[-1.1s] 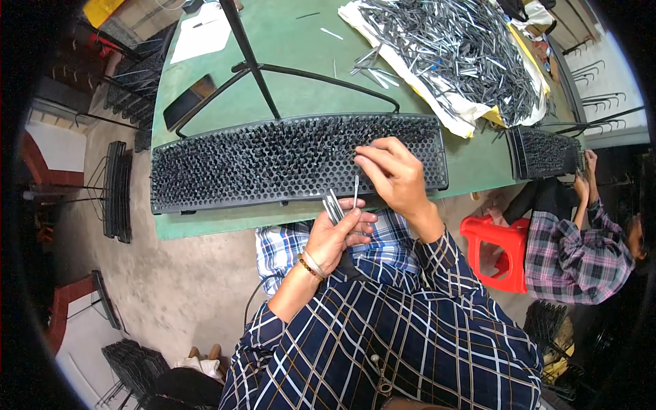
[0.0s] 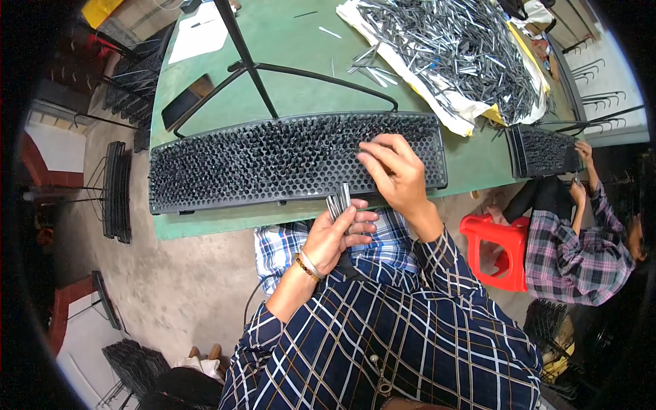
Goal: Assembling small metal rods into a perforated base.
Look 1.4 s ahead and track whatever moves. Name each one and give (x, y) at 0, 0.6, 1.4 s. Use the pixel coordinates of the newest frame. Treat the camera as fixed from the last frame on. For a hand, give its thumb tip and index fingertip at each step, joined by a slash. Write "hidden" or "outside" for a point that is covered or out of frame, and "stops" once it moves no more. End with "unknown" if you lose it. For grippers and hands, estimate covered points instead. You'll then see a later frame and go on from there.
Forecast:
single small metal rod: hidden (352, 194) (355, 218)
right hand: (362, 160)/(365, 149) (356, 185)/(353, 181) (355, 200)/(353, 194)

